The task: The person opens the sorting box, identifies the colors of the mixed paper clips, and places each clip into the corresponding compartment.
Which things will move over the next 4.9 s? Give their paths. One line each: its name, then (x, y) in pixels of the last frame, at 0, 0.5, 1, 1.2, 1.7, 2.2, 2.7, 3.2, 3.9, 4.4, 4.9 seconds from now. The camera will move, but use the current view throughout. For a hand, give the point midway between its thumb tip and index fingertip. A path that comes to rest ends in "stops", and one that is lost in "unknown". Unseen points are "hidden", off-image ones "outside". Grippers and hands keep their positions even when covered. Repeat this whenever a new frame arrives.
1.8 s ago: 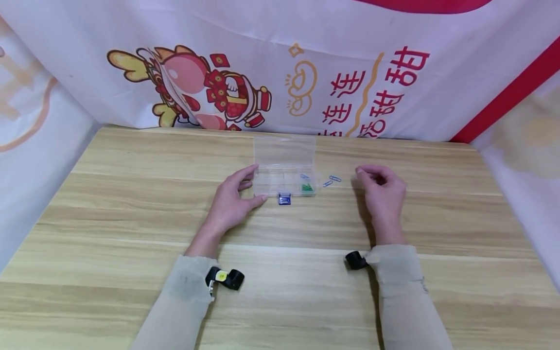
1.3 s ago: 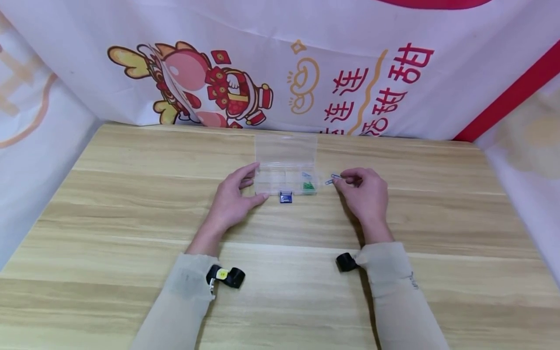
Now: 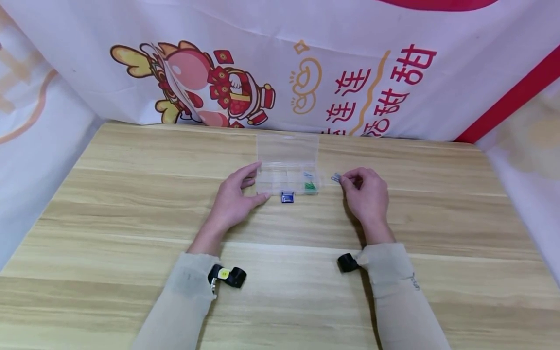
blue paper clip: (338, 176) (348, 164) (341, 164) (324, 170) (313, 172) (312, 171) (309, 177) (309, 177) hidden hidden hidden
right hand: (339, 177) (349, 166) (341, 165) (325, 169) (316, 171) (315, 172) (315, 172) (317, 171) (346, 166) (336, 176) (335, 179)

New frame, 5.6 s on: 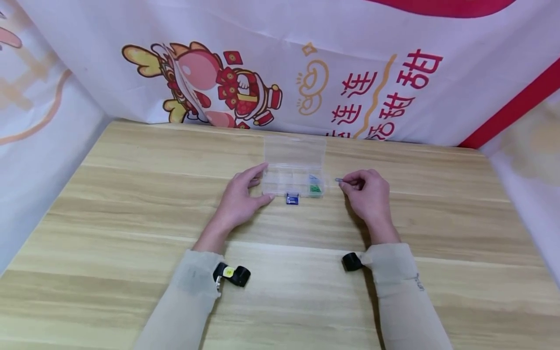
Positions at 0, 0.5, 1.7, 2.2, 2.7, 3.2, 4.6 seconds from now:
blue paper clip: (339, 180) (339, 181) (338, 182) (344, 174) (341, 166) (319, 173) (316, 178)
right hand: (339, 181) (339, 182) (339, 183) (343, 173) (340, 167) (320, 171) (320, 174)

